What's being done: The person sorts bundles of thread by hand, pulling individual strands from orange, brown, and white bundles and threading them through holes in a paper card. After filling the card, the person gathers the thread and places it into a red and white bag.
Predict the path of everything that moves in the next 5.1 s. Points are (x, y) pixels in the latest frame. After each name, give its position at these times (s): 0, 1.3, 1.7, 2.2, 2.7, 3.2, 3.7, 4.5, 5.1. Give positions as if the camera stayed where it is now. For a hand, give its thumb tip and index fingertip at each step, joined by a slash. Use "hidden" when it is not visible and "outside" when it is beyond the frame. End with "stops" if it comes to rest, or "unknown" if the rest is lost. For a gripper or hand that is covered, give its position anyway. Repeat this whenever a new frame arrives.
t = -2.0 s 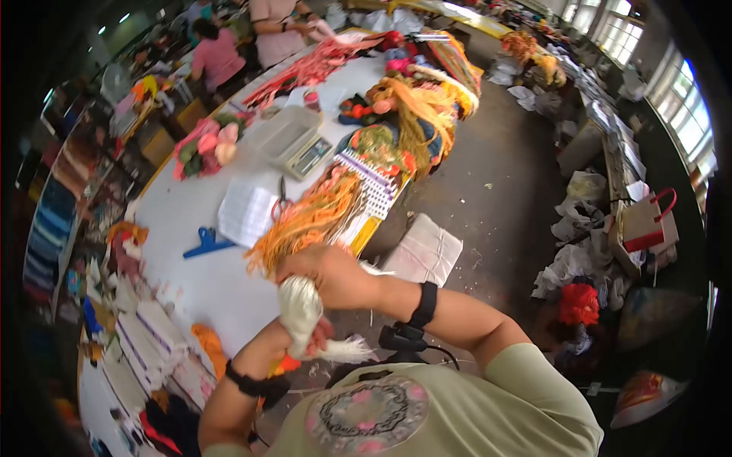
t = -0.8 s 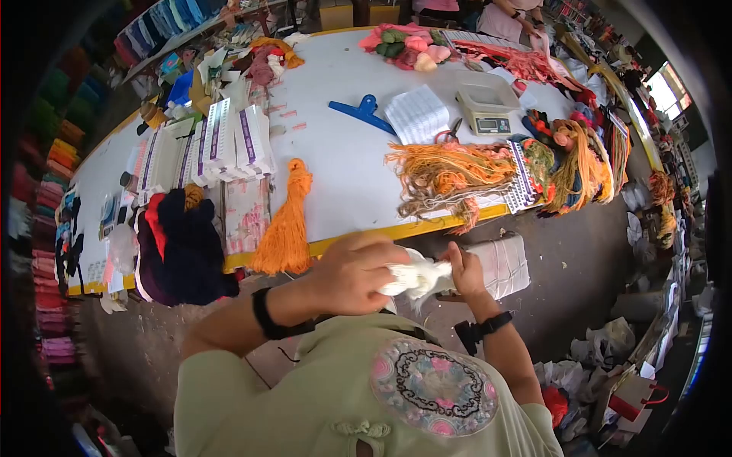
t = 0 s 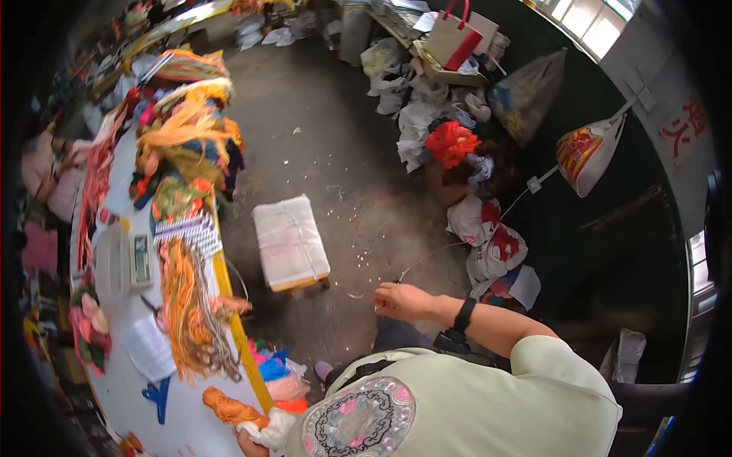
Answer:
white thread bundle: (272, 430) (402, 79) (409, 106) (415, 97) (409, 87) (377, 45) (356, 49) hidden hidden
orange thread bundle: (232, 408) (407, 102) (448, 122) (429, 127) (429, 127) hidden hidden hidden hidden
left hand: (248, 425)/(247, 415) (394, 68)/(397, 71) (393, 90)/(389, 96) (409, 87)/(402, 92) (396, 77)/(395, 79) (371, 43)/(373, 45) (317, 33)/(315, 37) (312, 49)/(314, 52) (316, 68)/(316, 74)
right hand: (381, 310)/(377, 303) (432, 84)/(425, 85) (464, 111)/(464, 113) (463, 142)/(463, 145) (469, 133)/(469, 134) (418, 69)/(416, 66) (361, 45)/(361, 46) (377, 60)/(376, 61) (304, 40)/(301, 42)

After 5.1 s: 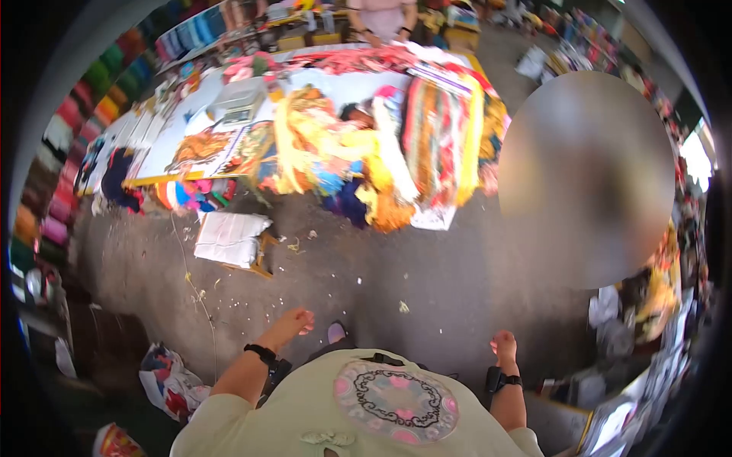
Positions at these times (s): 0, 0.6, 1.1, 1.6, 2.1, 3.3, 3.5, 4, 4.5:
stool with white padded seat: (232, 240) (232, 240) (227, 237) (207, 243) (191, 312) (171, 278) (171, 278) hidden hidden
punched cards with colorful threads: (226, 150) (226, 150) (226, 150) (226, 150) (226, 150) (215, 154) (219, 153) (202, 136) (188, 133)
left hand: (309, 317)/(311, 317) (218, 283)/(221, 285) (229, 240)/(223, 240) (207, 241)/(209, 252) (199, 318)/(200, 326) (200, 173)/(198, 171) (206, 159)/(208, 159) (208, 130)/(208, 114) (167, 153)/(169, 152)
right hand: (495, 337)/(497, 332) (376, 231)/(379, 229) (318, 213)/(320, 213) (290, 218)/(295, 220) (250, 214)/(255, 215) (227, 139)/(222, 137) (230, 136)/(224, 138) (219, 98)/(217, 99) (241, 78)/(239, 76)

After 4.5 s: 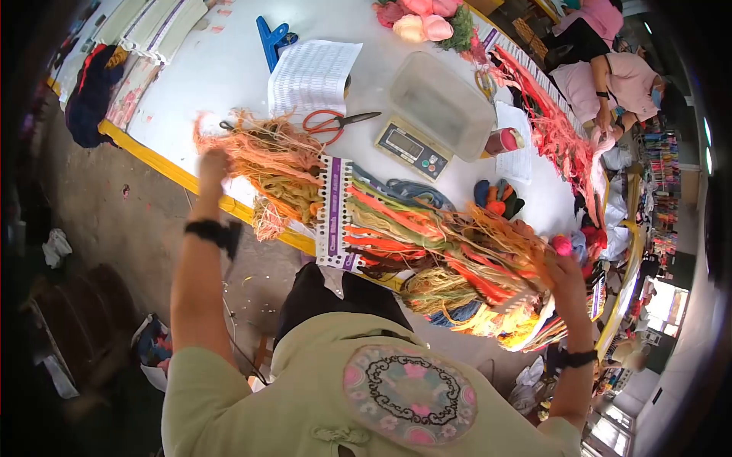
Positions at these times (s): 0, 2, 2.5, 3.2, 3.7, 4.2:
punched cards with colorful threads: (337, 211) (351, 219) (348, 217) (324, 199) (312, 189) (310, 210)
left hand: (222, 151)/(229, 154) (249, 171)/(253, 171) (344, 248)/(353, 240) (243, 133)/(251, 126) (293, 215)/(283, 212) (303, 233)/(300, 231)
right hand: (549, 275)/(549, 262) (554, 290)/(549, 273) (371, 218)/(361, 208) (567, 313)/(571, 296) (399, 225)/(389, 217) (331, 204)/(328, 206)

